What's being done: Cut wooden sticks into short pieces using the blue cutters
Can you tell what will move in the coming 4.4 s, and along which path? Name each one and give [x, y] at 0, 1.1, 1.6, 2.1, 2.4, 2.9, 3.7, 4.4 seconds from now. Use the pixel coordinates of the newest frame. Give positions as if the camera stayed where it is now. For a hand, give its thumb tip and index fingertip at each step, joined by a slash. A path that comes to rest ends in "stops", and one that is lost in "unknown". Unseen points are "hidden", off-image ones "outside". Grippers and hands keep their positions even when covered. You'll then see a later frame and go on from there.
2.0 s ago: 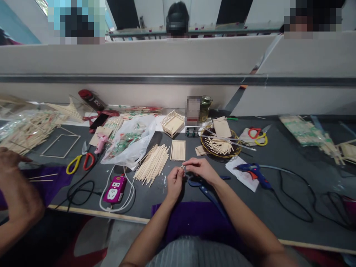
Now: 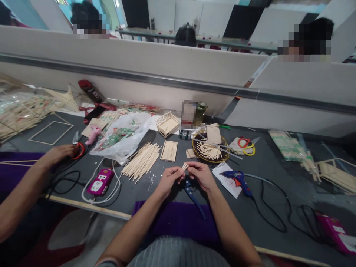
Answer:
short wooden stick pieces: [185, 167] [185, 169] [186, 171] [186, 171] [186, 173] [186, 174] [185, 175] [189, 186]
left hand: [185, 169]/[185, 176] [186, 172]/[187, 181] [186, 174]/[187, 180] [183, 172]/[183, 181] [182, 174]/[182, 182] [184, 177]/[187, 178] [185, 177]/[188, 179] [187, 186]/[189, 190]
right hand: [187, 168]/[184, 163] [185, 169]/[185, 168] [187, 168]/[188, 168] [185, 173]/[186, 170] [185, 176]/[185, 172] [185, 175]/[186, 173] [188, 172]/[190, 173] [191, 181]/[191, 181]

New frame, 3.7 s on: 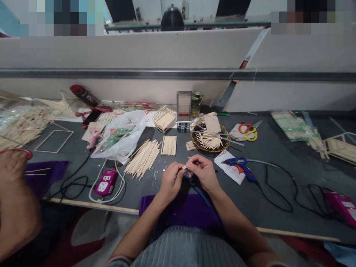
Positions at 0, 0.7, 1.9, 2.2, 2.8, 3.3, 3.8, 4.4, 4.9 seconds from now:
short wooden stick pieces: [184, 168] [188, 178] [183, 172] hidden hidden hidden [175, 157] [179, 148] [180, 152]
left hand: [184, 169]/[187, 172] [186, 179]/[189, 182] [185, 173]/[186, 179] [182, 171]/[180, 163] [186, 166]/[184, 159] [185, 161]/[185, 155] [176, 158]/[177, 159] [182, 150]/[183, 151] [183, 153]/[185, 157]
right hand: [186, 164]/[188, 165] [189, 173]/[189, 173] [182, 171]/[183, 171] [179, 169]/[180, 170] [184, 164]/[183, 164] [186, 161]/[185, 159] [188, 177]/[188, 165] [193, 157]/[192, 158] [183, 153]/[182, 149]

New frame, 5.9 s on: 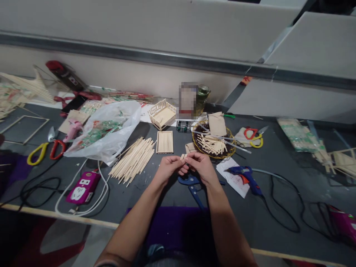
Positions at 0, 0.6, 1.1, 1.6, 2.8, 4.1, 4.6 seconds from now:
left hand: [187, 160]/[187, 164] [188, 159]/[188, 160] [187, 159]/[187, 161] [183, 156]/[183, 159] [159, 147]/[161, 152] [161, 149]/[164, 146] [140, 148]/[143, 147]
right hand: [185, 157]/[186, 159] [187, 154]/[189, 158] [185, 154]/[186, 157] [215, 146]/[214, 144] [178, 161]/[173, 153] [183, 161]/[182, 164] [189, 157]/[186, 153]

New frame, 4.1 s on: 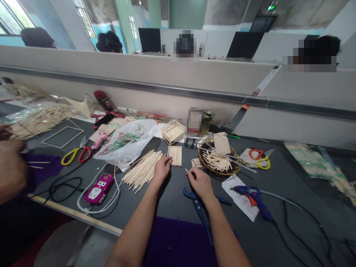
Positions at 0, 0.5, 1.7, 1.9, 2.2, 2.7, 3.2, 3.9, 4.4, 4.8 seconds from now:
short wooden stick pieces: hidden hidden [185, 165] [187, 167] [188, 167] [189, 165] [194, 171] hidden hidden hidden
thin wooden stick: hidden hidden hidden hidden hidden [195, 171] [197, 169] [200, 168] [203, 168] [203, 168]
left hand: [170, 160]/[173, 158] [152, 158]/[154, 157] [189, 164]/[187, 164] [190, 165]/[189, 164] [191, 166]/[189, 165] [191, 167]/[190, 164] [196, 172]/[195, 172] [199, 175]/[196, 174] [199, 177]/[197, 176] [199, 177]/[198, 176]
right hand: [189, 172]/[189, 176] [195, 169]/[193, 165] [203, 164]/[200, 162] [221, 161]/[218, 163] [219, 161]/[216, 162] [194, 172]/[194, 172] [196, 170]/[197, 171] [195, 171]/[196, 172] [200, 168]/[200, 170] [200, 169]/[200, 171]

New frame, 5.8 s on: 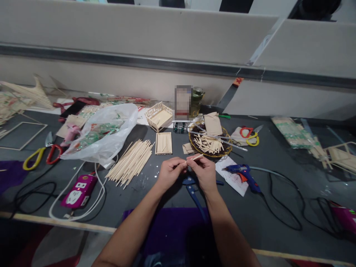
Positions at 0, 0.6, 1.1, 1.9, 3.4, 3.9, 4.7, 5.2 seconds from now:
thin wooden stick: [197, 158] [195, 157] [195, 159] [140, 138] [155, 142] [178, 148] [187, 146] hidden
left hand: [189, 163]/[190, 167] [189, 164]/[188, 157] [192, 166]/[192, 165] [147, 144]/[148, 143] [162, 147]/[162, 146] [180, 154]/[179, 154] [191, 150]/[187, 152] [173, 149]/[172, 151]
right hand: [188, 160]/[188, 161] [187, 160]/[187, 161] [188, 161]/[189, 163] [165, 150]/[164, 153] [188, 170]/[186, 172] [196, 157]/[193, 158] [199, 150]/[195, 151] [200, 149]/[196, 149]

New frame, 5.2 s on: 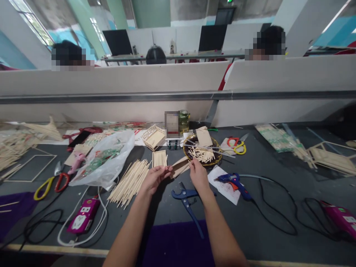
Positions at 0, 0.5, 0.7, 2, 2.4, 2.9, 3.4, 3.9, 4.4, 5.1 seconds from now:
blue cutters: [185, 200] [185, 200] [185, 200] [185, 200] [185, 200] [185, 200] [185, 200] [188, 202] [195, 204] [186, 203]
thin wooden stick: hidden hidden hidden [173, 150] [168, 155] [173, 162] [171, 164] [174, 168] [173, 180] [183, 194]
left hand: [167, 167]/[167, 168] [161, 166]/[161, 167] [164, 166]/[164, 167] [176, 154]/[174, 156] [171, 160]/[172, 162] [174, 165]/[175, 168] [172, 167]/[172, 171] [173, 173]/[173, 175] [171, 186]/[173, 189] [176, 196]/[175, 209]
right hand: [192, 164]/[188, 164] [178, 173]/[177, 174] [180, 172]/[178, 173] [191, 161]/[190, 164] [185, 166]/[183, 167] [185, 168]/[184, 167] [194, 175]/[192, 175] [190, 219]/[192, 191] [204, 218]/[196, 197] [193, 212]/[187, 192]

